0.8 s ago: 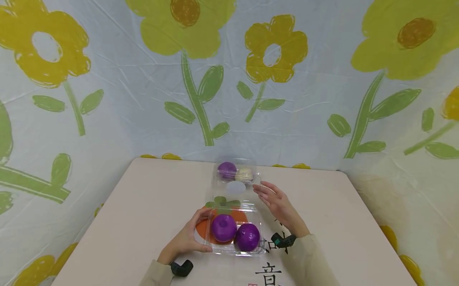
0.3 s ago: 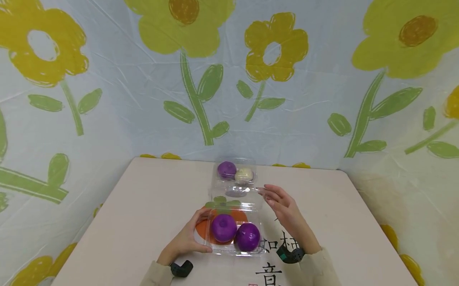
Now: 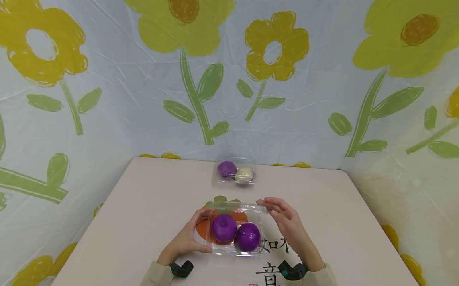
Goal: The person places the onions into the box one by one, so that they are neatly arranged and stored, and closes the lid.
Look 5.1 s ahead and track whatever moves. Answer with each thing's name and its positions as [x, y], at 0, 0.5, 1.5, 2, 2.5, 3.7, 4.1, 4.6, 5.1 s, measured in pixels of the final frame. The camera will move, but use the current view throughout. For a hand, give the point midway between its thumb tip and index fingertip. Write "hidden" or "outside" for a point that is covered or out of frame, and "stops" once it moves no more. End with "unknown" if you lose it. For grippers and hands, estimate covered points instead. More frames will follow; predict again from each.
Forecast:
clear lidded plastic box with two purple onions: [235, 230] [235, 230] [235, 232] [235, 232] [235, 232] [234, 231] [236, 226] [236, 215] [236, 209]
left hand: [211, 230] [209, 225] [207, 245] [207, 251] [212, 253] [211, 250] [213, 246] [214, 231] [214, 223]
right hand: [270, 206] [267, 224] [266, 237] [264, 249] [261, 256] [260, 255] [261, 251] [259, 237] [258, 229]

